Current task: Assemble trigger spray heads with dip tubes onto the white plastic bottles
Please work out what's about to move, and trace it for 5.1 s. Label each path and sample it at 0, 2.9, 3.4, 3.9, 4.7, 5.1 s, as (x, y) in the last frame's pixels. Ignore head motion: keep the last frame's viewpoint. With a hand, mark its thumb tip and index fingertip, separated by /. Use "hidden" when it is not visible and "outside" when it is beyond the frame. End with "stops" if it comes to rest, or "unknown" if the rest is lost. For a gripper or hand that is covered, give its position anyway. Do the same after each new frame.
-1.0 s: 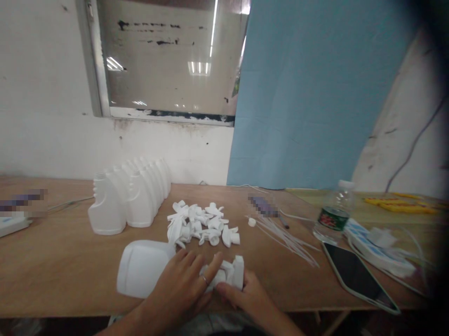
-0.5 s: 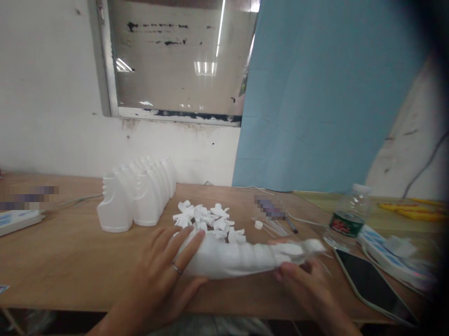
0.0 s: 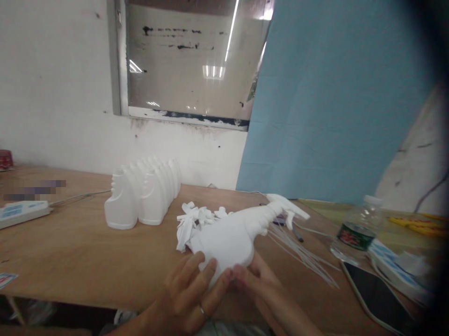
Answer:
white spray bottle with trigger head: (239, 235) (238, 178) stops
white trigger spray head: (240, 243) (240, 243) (240, 243) (245, 244) (231, 268) (230, 272)
left hand: (212, 288)/(226, 276) (131, 202)/(102, 196) (186, 229)/(188, 226) (250, 255)/(249, 237) (221, 269)/(228, 257) (218, 270)/(226, 255)

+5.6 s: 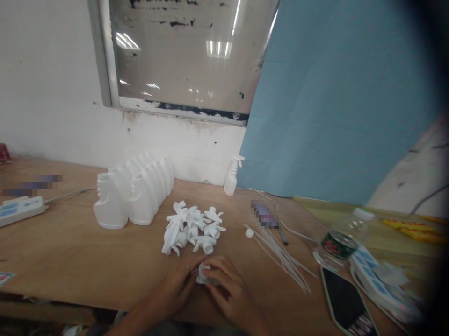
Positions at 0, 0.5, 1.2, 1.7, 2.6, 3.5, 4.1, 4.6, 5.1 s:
translucent dip tube: hidden hidden hidden hidden hidden hidden hidden (275, 217) (233, 233)
left hand: (198, 277)/(208, 261) (193, 289)/(210, 269) (199, 286)/(214, 268) (197, 287)/(209, 266) (198, 287)/(210, 265) (191, 278)/(202, 266) (192, 279)/(202, 256) stops
right hand: (211, 285)/(203, 276) (212, 287)/(203, 273) (211, 288)/(202, 269) (213, 285)/(203, 266) (214, 287)/(206, 264) (276, 250)/(275, 249) unknown

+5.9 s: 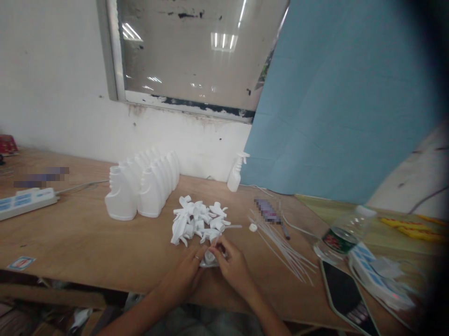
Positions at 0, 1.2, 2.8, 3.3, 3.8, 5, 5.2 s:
white plastic bottle: (121, 197) (121, 197) (118, 196) (156, 204) (174, 217) (179, 221) (184, 225)
white trigger spray head: (209, 259) (208, 260) (266, 243) (307, 218) (291, 219) (288, 220) (266, 220)
translucent dip tube: (226, 229) (213, 238) (238, 227) (239, 198) (237, 207) (240, 212) (234, 217)
left hand: (200, 268)/(210, 245) (201, 268)/(210, 247) (130, 196)/(111, 188) (157, 218)/(153, 194) (167, 226)/(172, 204) (170, 229)/(178, 207) (173, 233)/(185, 211)
right hand: (212, 246)/(212, 251) (211, 250)/(214, 258) (271, 245)/(270, 232) (315, 219)/(309, 212) (297, 218)/(293, 213) (293, 217)/(287, 213) (270, 218)/(266, 208)

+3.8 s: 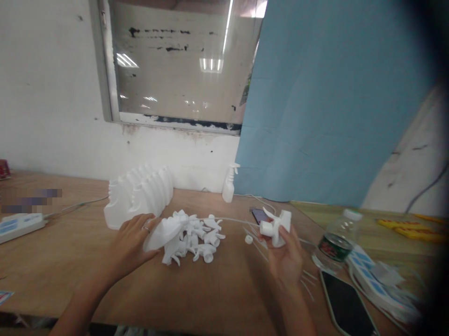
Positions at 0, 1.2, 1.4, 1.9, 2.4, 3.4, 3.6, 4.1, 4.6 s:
white plastic bottle: (164, 233) (169, 238) (173, 241) (176, 249) (171, 246) (171, 245) (169, 244) (166, 244) (167, 249)
white trigger spray head: (276, 228) (274, 229) (253, 230) (230, 239) (227, 240) (226, 242) (223, 243) (221, 243) (218, 244)
translucent dip tube: (224, 219) (228, 224) (222, 230) hidden hidden hidden hidden hidden hidden
left hand: (156, 244)/(161, 220) (158, 247)/(166, 223) (161, 252)/(173, 227) (169, 263)/(192, 233) (169, 260)/(191, 233) (165, 260)/(188, 234) (164, 260)/(186, 234) (170, 262)/(188, 234) (173, 269)/(195, 232)
right hand: (280, 226)/(278, 222) (277, 226)/(273, 222) (256, 228)/(253, 219) (229, 236)/(227, 226) (219, 243)/(224, 231) (215, 243)/(221, 231) (212, 249)/(219, 230) (212, 244)/(216, 231) (208, 248)/(212, 232)

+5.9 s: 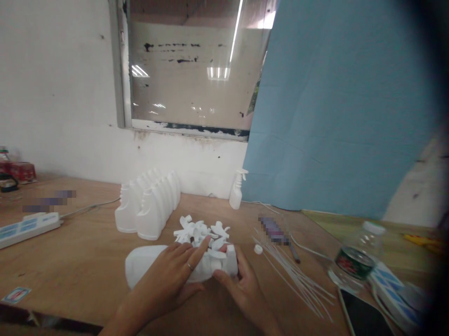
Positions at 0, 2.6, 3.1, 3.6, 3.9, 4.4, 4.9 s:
white plastic bottle: (172, 266) (231, 191) stops
white trigger spray head: (227, 261) (233, 174) stops
left hand: (199, 281)/(209, 238) (237, 204)/(226, 197) (232, 200)/(227, 197) (229, 197)/(225, 193) (207, 224)/(208, 215) (186, 255)/(185, 242) (180, 248)/(177, 234)

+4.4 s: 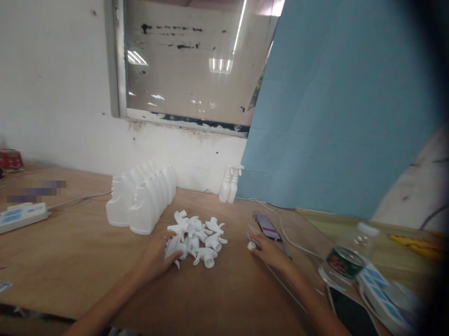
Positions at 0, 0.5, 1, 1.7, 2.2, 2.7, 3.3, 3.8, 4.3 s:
white trigger spray head: (173, 246) (168, 242) (197, 286) (194, 288) (199, 293) (200, 291) (205, 293) stops
translucent dip tube: hidden hidden hidden hidden hidden hidden hidden (277, 263) (284, 245)
left hand: (178, 250)/(178, 237) (172, 244)/(170, 229) (192, 289)/(188, 277) (191, 299)/(194, 278) (191, 302)/(203, 284) (189, 303)/(203, 285) (186, 303)/(197, 286) (190, 302)/(197, 277) (188, 300)/(196, 278)
right hand: (255, 247)/(247, 238) (253, 245)/(250, 244) (249, 239)/(246, 245) (206, 300)/(197, 289) (201, 307)/(196, 289) (203, 303)/(198, 281) (219, 291)/(209, 271) (285, 266)/(283, 269) (282, 256)/(280, 257)

